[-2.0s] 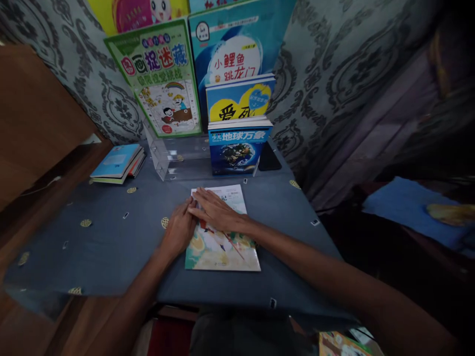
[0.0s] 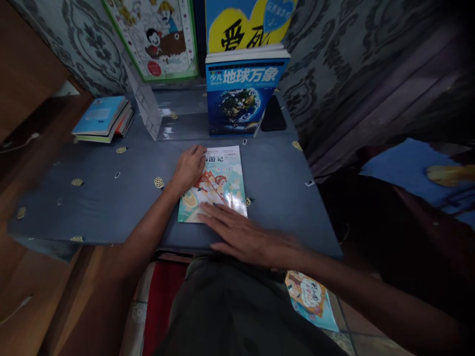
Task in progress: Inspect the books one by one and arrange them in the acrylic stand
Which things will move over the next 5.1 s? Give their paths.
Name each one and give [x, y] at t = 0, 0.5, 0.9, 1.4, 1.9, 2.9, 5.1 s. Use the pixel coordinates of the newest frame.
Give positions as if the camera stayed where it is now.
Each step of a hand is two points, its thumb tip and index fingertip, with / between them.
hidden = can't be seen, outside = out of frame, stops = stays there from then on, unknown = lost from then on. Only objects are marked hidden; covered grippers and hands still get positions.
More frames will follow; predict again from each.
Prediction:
white and teal illustrated book (西游记): [214, 184] [214, 184] [214, 184] [214, 184] [214, 184] [220, 182] [194, 183]
left hand: [204, 155]/[208, 154] [195, 155]/[198, 146] [193, 156]/[197, 149] [200, 154]/[203, 150] [230, 225]/[232, 204] [224, 215]/[232, 210] [219, 210]/[221, 198]
right hand: [211, 245]/[196, 215] [218, 168]/[220, 150] [227, 160]/[224, 147] [241, 150]/[231, 142] [229, 172]/[218, 170] [237, 228]/[225, 206] unknown

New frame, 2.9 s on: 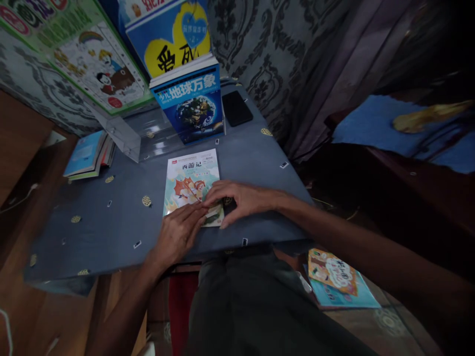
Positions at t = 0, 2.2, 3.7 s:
white and teal illustrated book (西游记): [193, 189] [173, 195] [177, 202]
left hand: [203, 218]/[212, 212] [202, 214]/[203, 202] [175, 184]/[166, 180]

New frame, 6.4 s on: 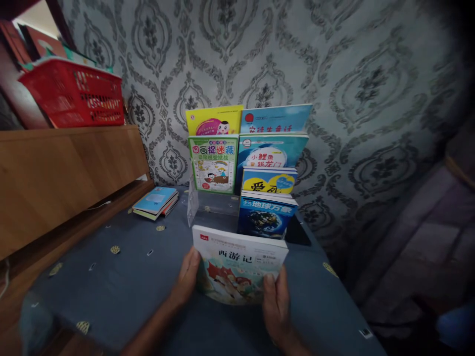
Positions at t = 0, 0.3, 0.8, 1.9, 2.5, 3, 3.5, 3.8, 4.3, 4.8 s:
white and teal illustrated book (西游记): [235, 271] [235, 269] [233, 267] [221, 249] [206, 163] [213, 158] [212, 158] [214, 159] [213, 166] [213, 166]
left hand: [198, 247]/[209, 246] [198, 268]/[201, 256] [198, 260]/[200, 246] [189, 246]/[192, 243] [180, 168]/[178, 159] [190, 160]/[188, 148] [192, 163]/[193, 157] [192, 162]/[193, 161] [193, 170]/[193, 161] [193, 154]/[187, 135]
right hand: [265, 272]/[257, 262] [264, 268]/[255, 258] [258, 271]/[250, 260] [241, 251]/[238, 253] [229, 172]/[228, 171] [232, 163]/[230, 157] [232, 160]/[232, 162] [234, 154]/[235, 134] [238, 150]/[230, 136] [235, 148]/[227, 134]

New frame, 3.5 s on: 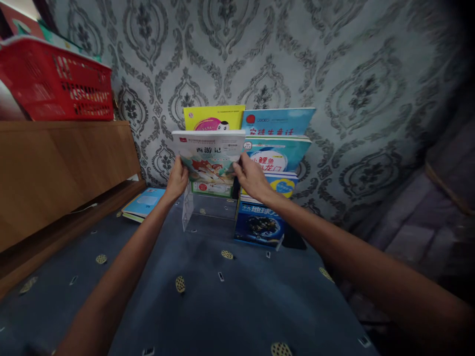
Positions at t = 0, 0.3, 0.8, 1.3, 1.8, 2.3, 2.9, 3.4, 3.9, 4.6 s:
left hand: [188, 164]/[189, 159] [188, 164]/[190, 162] [189, 172]/[189, 162] [190, 155]/[184, 134] [190, 159]/[192, 150] [190, 159]/[193, 151] [189, 164]/[193, 162] [187, 167]/[191, 166] [191, 170]/[194, 165] [184, 186]/[182, 174]
right hand: [231, 163]/[231, 165] [234, 156]/[235, 136] [239, 153]/[230, 138] [235, 150]/[227, 135] [238, 150]/[225, 140] [237, 149]/[224, 140] [238, 150]/[222, 140] [239, 151]/[228, 137] [227, 269]/[212, 264] [223, 295]/[212, 290]

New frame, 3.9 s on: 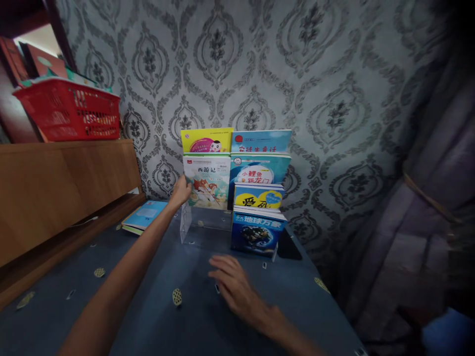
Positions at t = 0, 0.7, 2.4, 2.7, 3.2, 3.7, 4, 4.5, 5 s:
thin light blue book: [143, 215] [143, 215] hidden [183, 293] [204, 299] [245, 296] [241, 299] [275, 335] [281, 344]
left hand: [188, 183]/[191, 178] [182, 198]/[180, 186] unknown
right hand: [222, 278]/[207, 273] [219, 307]/[208, 302] [218, 296]/[206, 292] [224, 286]/[214, 279] [218, 301]/[208, 297] [231, 287]/[225, 283] [241, 276]/[236, 264] outside/[294, 335] [267, 328]/[254, 308]

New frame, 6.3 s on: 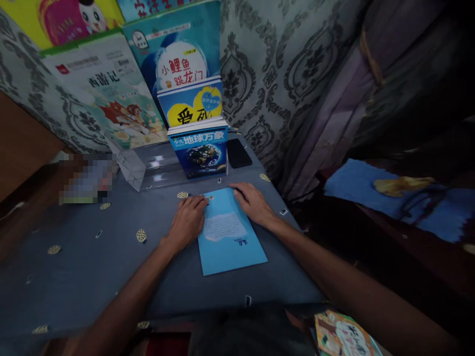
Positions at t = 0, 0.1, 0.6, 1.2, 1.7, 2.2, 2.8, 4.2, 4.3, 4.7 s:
left hand: [201, 211]/[211, 201] [204, 209]/[215, 200] [228, 197]/[239, 190] [240, 234]/[256, 232] [255, 269]/[265, 261] [259, 269]/[266, 258] [258, 266]/[261, 249] [245, 271]/[250, 256] [245, 272]/[251, 257] [208, 228]/[212, 218]
right hand: [234, 192]/[226, 187] [236, 188]/[227, 185] [239, 181]/[230, 182] [235, 183]/[229, 188] [234, 186]/[229, 190] [231, 188]/[227, 188] [231, 191]/[226, 187] [223, 215]/[215, 199] [227, 223]/[217, 206] [233, 247]/[222, 223]

